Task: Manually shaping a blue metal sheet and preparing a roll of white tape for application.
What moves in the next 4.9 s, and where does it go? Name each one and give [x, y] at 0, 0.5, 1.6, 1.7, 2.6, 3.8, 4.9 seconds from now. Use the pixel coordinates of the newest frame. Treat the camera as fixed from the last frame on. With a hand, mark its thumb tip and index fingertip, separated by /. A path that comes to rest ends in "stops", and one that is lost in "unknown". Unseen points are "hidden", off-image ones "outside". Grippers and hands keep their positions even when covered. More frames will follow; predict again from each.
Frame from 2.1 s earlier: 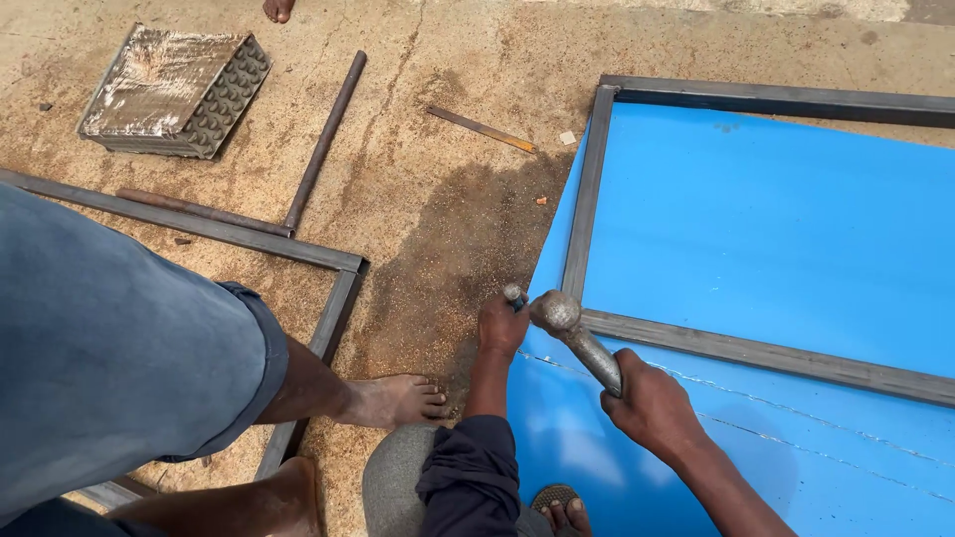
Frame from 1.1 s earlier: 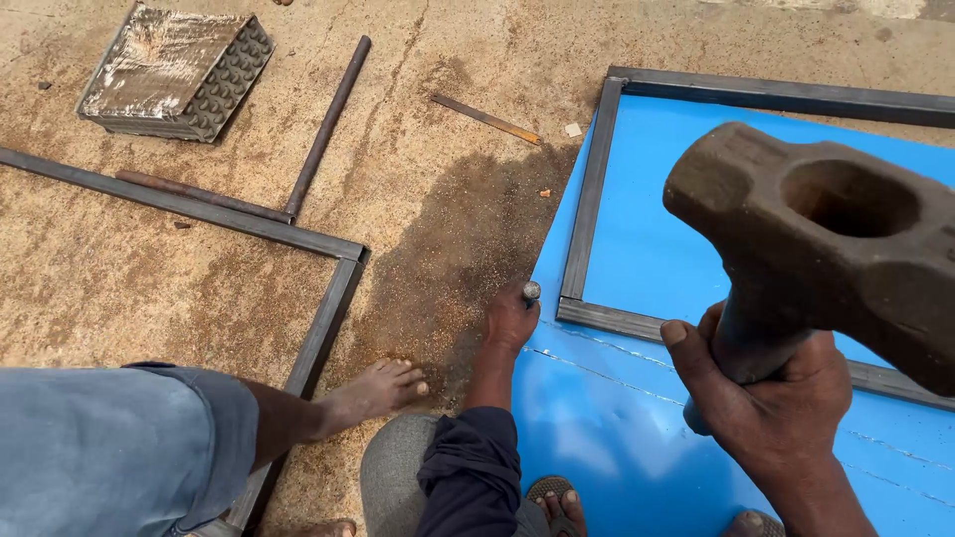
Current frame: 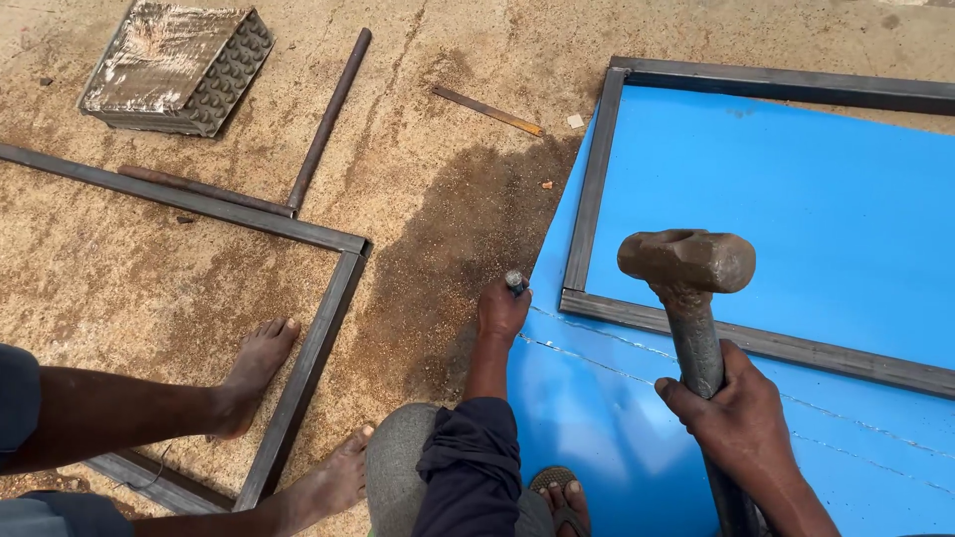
steel sledge hammer: [694, 336] [775, 313] [629, 391] [628, 389] [634, 366] [650, 351] [693, 364]
blue metal chisel: [516, 285] [528, 296] [521, 285] [525, 289] [521, 312] [526, 324] [422, 376]
blue metal sheet: [768, 283] [768, 283] [768, 283] [768, 283] [768, 283] [768, 283] [743, 291]
left hand: [530, 292]/[525, 285] [536, 302]/[528, 291] [540, 295]/[529, 289] [542, 298]/[530, 290] [538, 322]/[529, 315] [548, 333]/[539, 329] [526, 326]/[521, 311]
right hand: [657, 381]/[688, 380] [654, 324]/[674, 337] [621, 434]/[640, 423] [621, 434]/[640, 425] [620, 411]/[641, 400] [628, 394]/[652, 374] [667, 402]/[696, 392]

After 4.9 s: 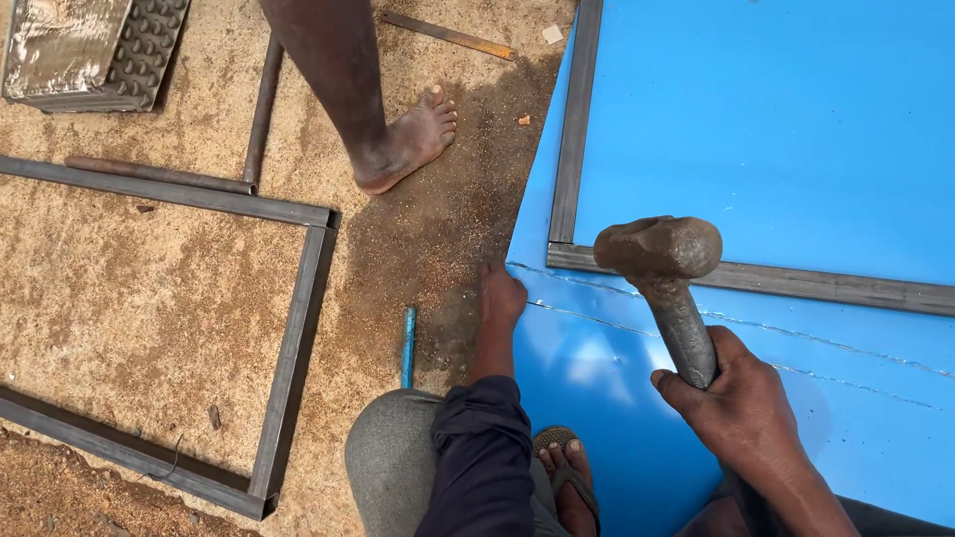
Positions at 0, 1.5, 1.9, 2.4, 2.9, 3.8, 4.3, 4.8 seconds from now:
steel sledge hammer: [680, 328] [712, 312] [741, 345] [728, 408] [746, 415] [765, 422] [863, 493] [715, 382]
blue metal chisel: [407, 349] [485, 250] [567, 283] [572, 287] [578, 299] [578, 320] [591, 317] [571, 302]
blue metal sheet: [746, 221] [828, 297] stops
left hand: [511, 282]/[505, 266] [492, 259]/[483, 243] [574, 284]/[568, 259] [584, 302]/[568, 286] [593, 307]/[581, 288] [594, 321]/[587, 307] [601, 320]/[591, 302] [582, 304]/[573, 286]
right hand: [651, 376]/[686, 358] [675, 361]/[703, 356] [700, 398]/[734, 392] [699, 464]/[739, 438] [711, 470]/[753, 451] [724, 472]/[767, 452] [740, 503]/[777, 511] [687, 443]/[729, 415]

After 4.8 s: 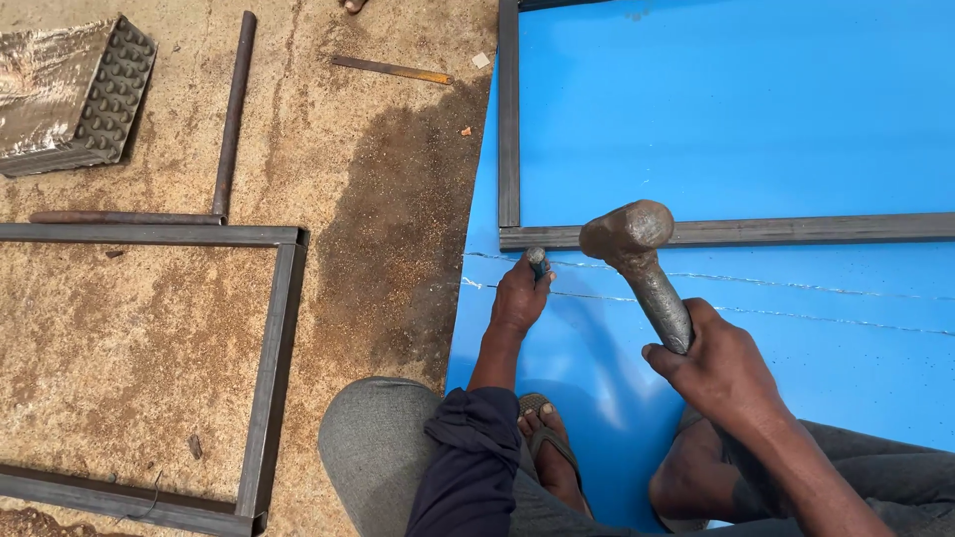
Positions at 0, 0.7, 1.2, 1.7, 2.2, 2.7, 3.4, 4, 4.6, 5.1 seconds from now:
steel sledge hammer: [660, 298] [717, 347] [637, 296] [641, 296] [596, 312] [649, 292] [653, 293] [655, 297] [683, 296] [603, 287]
blue metal chisel: [537, 264] [550, 278] [520, 265] [528, 269] [520, 269] [512, 266] [520, 270] [508, 267] [526, 274] [511, 256]
left hand: [549, 273]/[539, 259] [558, 282]/[551, 270] [537, 275]/[529, 266] [541, 275]/[532, 266] [537, 286]/[531, 263] [526, 276]/[516, 265] [531, 278]/[522, 267] [521, 273]/[512, 267] [534, 281]/[522, 271] [526, 281]/[516, 265]
right hand: [645, 350]/[676, 326] [638, 350]/[657, 321] [631, 350]/[657, 328] [627, 347]/[655, 326] [614, 357]/[627, 337] [631, 338]/[662, 313] [628, 335]/[659, 313] [631, 338]/[656, 319] [640, 339]/[660, 307] [603, 357]/[623, 331]

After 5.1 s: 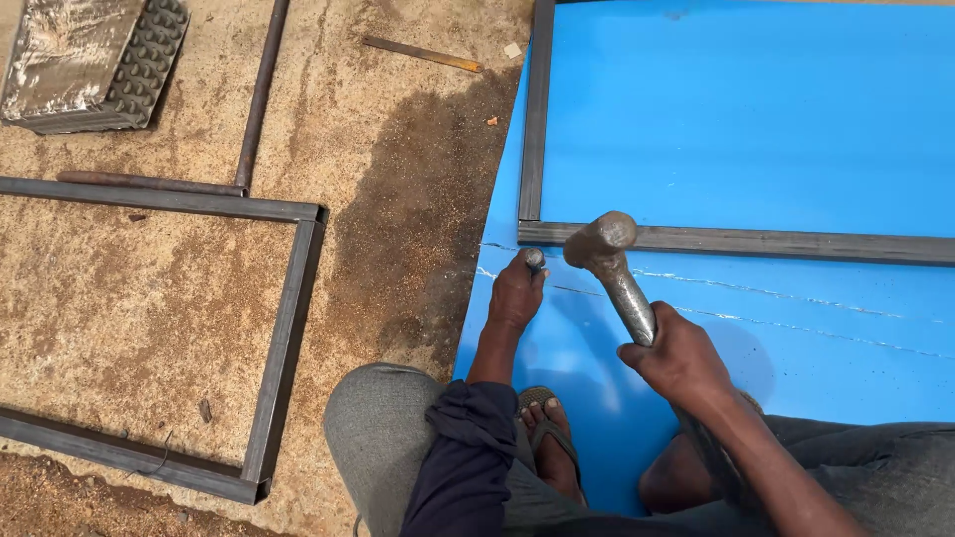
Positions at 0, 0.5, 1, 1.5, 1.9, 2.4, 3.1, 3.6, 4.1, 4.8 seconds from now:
steel sledge hammer: [628, 301] [649, 304] [617, 313] [661, 314] [701, 336] [688, 331] [756, 321] [594, 335] [607, 322] [605, 318]
blue metal chisel: [534, 263] [534, 277] [513, 265] [526, 277] [495, 270] [500, 274] [503, 295] [480, 269] [494, 277] [500, 279]
left hand: [548, 288]/[538, 272] [543, 286]/[534, 277] [529, 284]/[520, 273] [536, 286]/[527, 275] [510, 274]/[506, 269] [513, 284]/[505, 273] [511, 300]/[502, 287] [495, 277]/[490, 268] [500, 286]/[498, 274] [507, 285]/[501, 272]
right hand: [624, 372]/[646, 348] [625, 354]/[656, 333] [626, 375]/[636, 340] [626, 356]/[658, 334] [650, 368]/[671, 329] [645, 368]/[662, 341] [663, 353]/[690, 346] [608, 378]/[614, 345] [614, 375]/[632, 347] [611, 374]/[629, 347]

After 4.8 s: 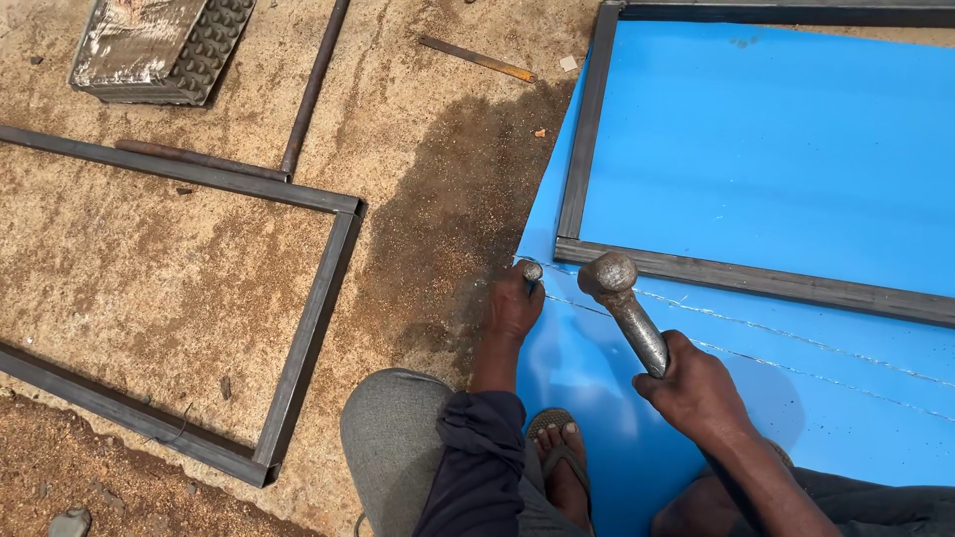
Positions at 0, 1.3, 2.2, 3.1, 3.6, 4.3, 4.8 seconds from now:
steel sledge hammer: [639, 330] [650, 319] [630, 322] [633, 313] [784, 270] [649, 309] [716, 295]
blue metal chisel: [531, 276] [515, 274] [511, 270] [514, 273] [527, 284] [500, 262] [514, 274]
left hand: [538, 283]/[533, 269] [524, 281]/[519, 264] [516, 276]/[516, 263] [521, 279]/[521, 268] [527, 288]/[520, 275] [511, 272]/[509, 261] [520, 282]/[513, 266]
right hand: [639, 387]/[660, 362] [639, 372]/[664, 353] [633, 376]/[651, 357] [630, 373]/[648, 353] [695, 319]/[741, 297] [641, 362]/[659, 346] [664, 347]/[703, 334]

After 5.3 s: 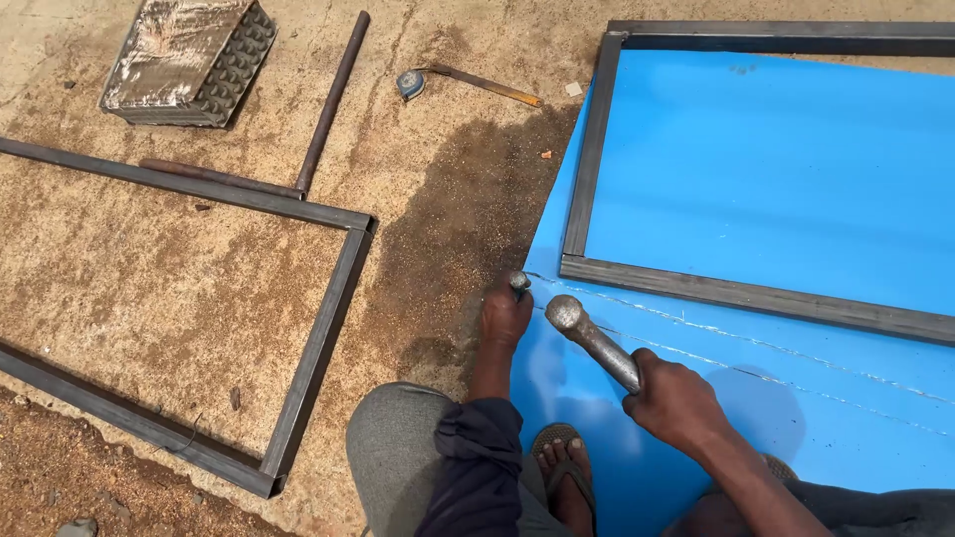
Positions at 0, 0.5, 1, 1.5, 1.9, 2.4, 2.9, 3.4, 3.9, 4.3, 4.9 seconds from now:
steel sledge hammer: [609, 355] [639, 334] [584, 346] [674, 307] [573, 347] [644, 407] [639, 420] [641, 423] [624, 418] [626, 415] [648, 422]
blue metal chisel: [519, 283] [520, 289] [514, 295] [515, 290] [510, 287] [483, 247] [505, 253] stops
blue metal sheet: [761, 251] [761, 251] [761, 251] [761, 251] [761, 251] [761, 251] [776, 240] [786, 239] [832, 242] [850, 250] [786, 237]
left hand: [526, 291]/[522, 279] [525, 295]/[522, 280] [532, 299]/[520, 292] [522, 295]/[514, 277] [525, 294]/[515, 284] [499, 277]/[454, 257] [542, 293]/[518, 272] [549, 283]/[529, 280] [555, 303]/[543, 304] [561, 309]/[545, 315] [551, 306]/[546, 311]
right hand: [634, 413]/[635, 374] [634, 388]/[654, 361] [601, 388]/[611, 365] [633, 346]/[670, 332] [594, 387]/[600, 363] [648, 442]/[660, 431] [666, 444]/[661, 424] [661, 449]/[657, 425] [647, 443]/[641, 420] [645, 446]/[647, 422] [619, 413]/[633, 392]

